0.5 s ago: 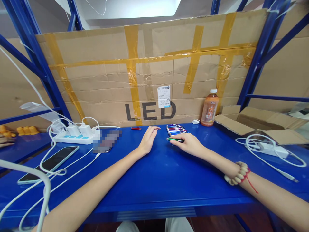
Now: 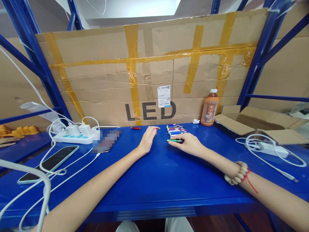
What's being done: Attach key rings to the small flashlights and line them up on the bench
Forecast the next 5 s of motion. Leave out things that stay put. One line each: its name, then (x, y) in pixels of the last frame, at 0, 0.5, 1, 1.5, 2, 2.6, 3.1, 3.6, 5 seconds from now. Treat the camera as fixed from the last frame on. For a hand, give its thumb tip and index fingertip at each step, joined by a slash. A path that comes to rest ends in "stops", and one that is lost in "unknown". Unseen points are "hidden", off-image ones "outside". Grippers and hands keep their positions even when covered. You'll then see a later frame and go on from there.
small green flashlight: (175, 140) (175, 141) (175, 141) (176, 147) (178, 147) (178, 145) stops
left hand: (155, 129)/(161, 130) (156, 129)/(161, 131) (156, 129)/(161, 132) (156, 129)/(161, 132) (156, 129)/(161, 132) (156, 129)/(161, 133) (151, 128)/(155, 132) (136, 131)/(136, 127) (137, 130)/(137, 126)
right hand: (169, 142)/(168, 141) (169, 143)/(167, 141) (170, 142)/(168, 141) (172, 151)/(173, 148) (178, 150)/(178, 145) (179, 145)/(179, 144) (179, 144)/(179, 143) (175, 137)/(176, 139) (172, 140)/(172, 143)

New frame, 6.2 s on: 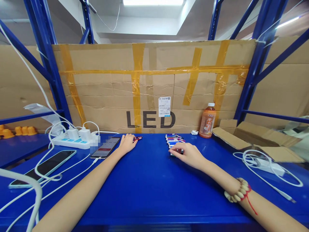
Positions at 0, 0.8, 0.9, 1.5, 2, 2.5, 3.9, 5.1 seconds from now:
small red flashlight: (137, 138) (173, 149) stops
left hand: (137, 139)/(136, 141) (169, 150)/(170, 148) (168, 150)/(170, 148) (152, 138)/(155, 139) (152, 138)/(158, 142) stops
right hand: (171, 150)/(170, 154) (169, 154)/(164, 146) (169, 153)/(163, 150) (169, 148)/(166, 149) (170, 148)/(167, 148) (169, 149)/(167, 148) (170, 147)/(168, 147) (169, 151)/(167, 151)

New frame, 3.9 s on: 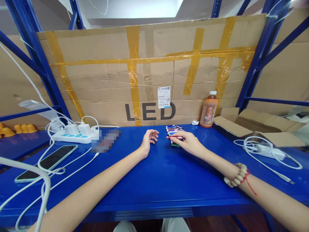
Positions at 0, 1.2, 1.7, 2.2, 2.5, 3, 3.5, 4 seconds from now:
right hand: (170, 137)/(168, 138) (170, 141)/(167, 142) (170, 141)/(167, 141) (170, 142)/(167, 141) (169, 142)/(167, 141) (170, 141)/(167, 141) (169, 144)/(168, 144) (170, 141)/(167, 141)

